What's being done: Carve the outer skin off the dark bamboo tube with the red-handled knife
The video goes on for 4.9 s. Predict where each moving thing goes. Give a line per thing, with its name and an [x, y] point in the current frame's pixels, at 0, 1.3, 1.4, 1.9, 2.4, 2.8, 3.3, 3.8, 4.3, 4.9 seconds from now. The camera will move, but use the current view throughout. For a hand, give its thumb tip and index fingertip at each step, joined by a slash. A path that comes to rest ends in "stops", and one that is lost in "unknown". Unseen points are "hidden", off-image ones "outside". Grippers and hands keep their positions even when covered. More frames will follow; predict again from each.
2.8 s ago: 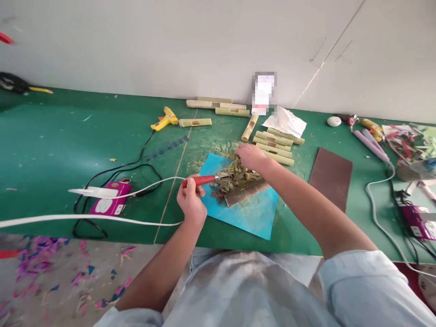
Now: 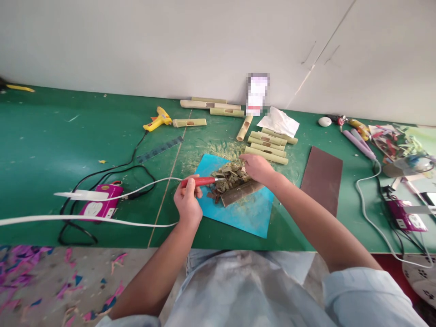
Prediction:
red-handled carving knife: [201, 182] [204, 183] [204, 183] [204, 183] [203, 184] [199, 179] [221, 182] [218, 186] [219, 194] [214, 200]
dark bamboo tube: [242, 192] [242, 192] [242, 192] [242, 192] [242, 192] [249, 206] [249, 215] [242, 212] [239, 210] [237, 208]
left hand: [150, 183]/[155, 182] [153, 183]/[157, 183] [153, 183]/[158, 183] [154, 183]/[158, 183] [153, 183]/[158, 184] [148, 182]/[157, 180] [187, 183]/[183, 175] [193, 187]/[188, 177] [195, 193]/[195, 185] [196, 199]/[200, 192]
right hand: [194, 172]/[196, 166] [202, 173]/[205, 168] [203, 175]/[205, 170] [203, 177]/[206, 171] [220, 172]/[221, 174] [214, 198]/[212, 185] [212, 208]/[210, 189] [212, 195]/[208, 188] [213, 189]/[207, 185] [214, 192]/[209, 189]

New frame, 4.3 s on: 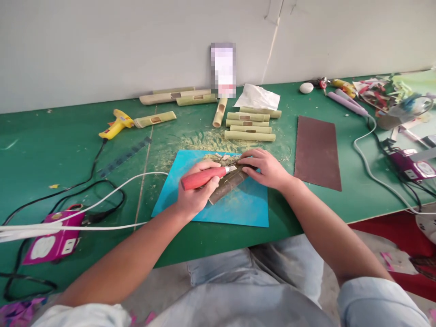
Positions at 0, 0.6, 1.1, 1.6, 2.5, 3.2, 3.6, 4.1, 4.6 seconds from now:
red-handled carving knife: [206, 176] [203, 184] [204, 181] [207, 183] [200, 185] [192, 190] [188, 190] [200, 183] [200, 183]
dark bamboo tube: [228, 184] [223, 181] [227, 189] [225, 192] [220, 183] [218, 181] [215, 181] [214, 180] [219, 181]
left hand: [177, 182]/[177, 172] [181, 189]/[184, 179] [184, 185]/[186, 179] [187, 188]/[189, 182] [184, 189]/[186, 182] [175, 191]/[179, 189] [174, 190]/[177, 190] [183, 186]/[187, 181] [183, 185]/[187, 182]
right hand: [201, 174]/[194, 171] [203, 176]/[196, 175] [203, 182]/[196, 173] [205, 183]/[199, 176] [199, 189]/[197, 176] stops

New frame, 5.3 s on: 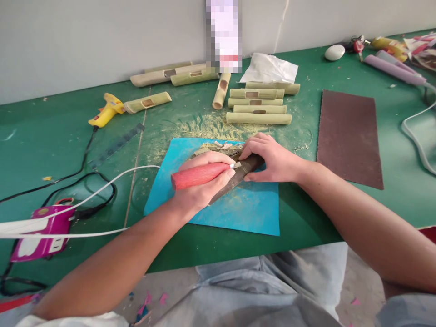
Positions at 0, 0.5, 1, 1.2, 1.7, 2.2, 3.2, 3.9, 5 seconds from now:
red-handled carving knife: [202, 174] [203, 183] [184, 187] [183, 189] [180, 181] [179, 193] [208, 197] [206, 195] [180, 196]
dark bamboo tube: [236, 176] [237, 177] [234, 175] [234, 176] [231, 179] [233, 186] [237, 184] [237, 185] [232, 187]
left hand: [191, 176]/[191, 172] [191, 178]/[193, 177] [177, 179]/[178, 184] [176, 180]/[177, 185] [173, 175]/[175, 181] [175, 184]/[179, 180] [201, 198]/[200, 190] [198, 193]/[197, 187] [177, 186]/[179, 189]
right hand: [202, 185]/[202, 170] [202, 186]/[202, 171] [202, 187]/[202, 170] [202, 187]/[201, 170] [201, 189]/[196, 170] [210, 189]/[197, 180] [208, 188]/[204, 181] [207, 188]/[204, 181] [200, 196]/[199, 181]

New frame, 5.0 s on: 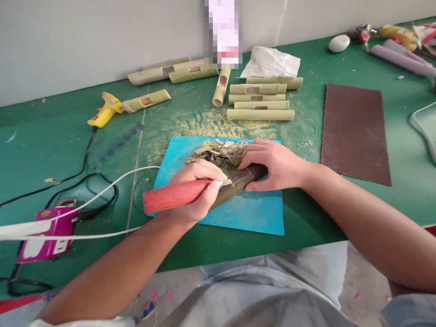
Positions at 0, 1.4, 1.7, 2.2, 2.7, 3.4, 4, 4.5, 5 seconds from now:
red-handled carving knife: [183, 194] [190, 211] [192, 221] [190, 210] [186, 203] [186, 200] [184, 192] [184, 189] [196, 197]
dark bamboo tube: [236, 184] [231, 192] [231, 191] [231, 192] [233, 191] [236, 190] [232, 184] [233, 187] [236, 195]
left hand: [179, 185]/[181, 188] [197, 208]/[191, 201] [195, 208]/[199, 206] [195, 203]/[192, 201] [194, 203]/[191, 197] [189, 196]/[187, 193] [189, 185]/[188, 187] [179, 189]/[188, 186] [199, 206]/[197, 196]
right hand: [202, 194]/[201, 178] [194, 203]/[201, 189] [194, 201]/[200, 189] [197, 201]/[201, 190] [198, 202]/[202, 189] [207, 195]/[207, 185] [203, 195]/[207, 187] [199, 203]/[207, 188] [205, 206]/[205, 196]

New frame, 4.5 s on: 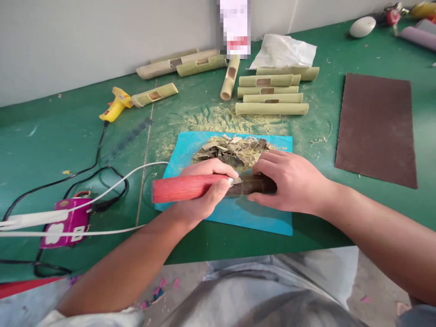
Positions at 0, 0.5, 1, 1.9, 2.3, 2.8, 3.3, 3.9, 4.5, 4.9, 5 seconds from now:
red-handled carving knife: [192, 187] [205, 195] [215, 198] [191, 198] [193, 194] [209, 175] [231, 187] [221, 178] [222, 181] [220, 171] [210, 170]
dark bamboo tube: [243, 185] [247, 194] [249, 195] [245, 194] [242, 192] [252, 183] [256, 179] [252, 180] stops
left hand: [188, 187]/[196, 184] [208, 205]/[206, 195] [211, 213]/[212, 196] [190, 196]/[195, 203] [189, 189]/[192, 194] [200, 178]/[200, 187] [213, 174]/[212, 178] [207, 167]/[207, 174] [211, 168]/[206, 176] [207, 170]/[201, 183] [204, 167]/[197, 180]
right hand: [207, 201]/[215, 186] [213, 204]/[213, 194] [212, 205]/[210, 194] [213, 205]/[213, 195] [209, 204]/[215, 192] [210, 199]/[219, 191] [212, 191]/[222, 186] stops

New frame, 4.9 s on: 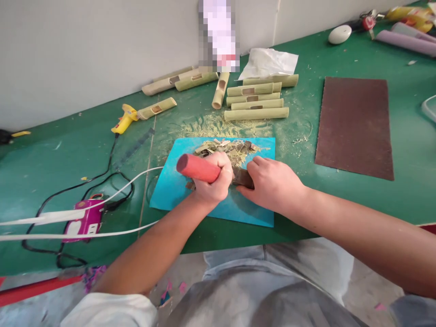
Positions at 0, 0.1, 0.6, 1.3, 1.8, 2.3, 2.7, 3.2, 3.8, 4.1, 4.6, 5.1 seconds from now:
red-handled carving knife: [201, 169] [191, 169] [195, 173] [194, 184] [204, 177] [191, 172] [191, 173] [189, 171] [195, 172] [194, 158] [188, 164] [187, 164]
left hand: [189, 168]/[185, 180] [184, 166]/[182, 179] [189, 164]/[190, 173] [192, 169]/[189, 178] [197, 174]/[188, 185] [187, 164]/[187, 173] [188, 164]/[185, 173] [185, 162]/[186, 172] [192, 163]/[187, 171] [193, 166]/[183, 179] [187, 157]/[187, 167] [186, 157]/[185, 167]

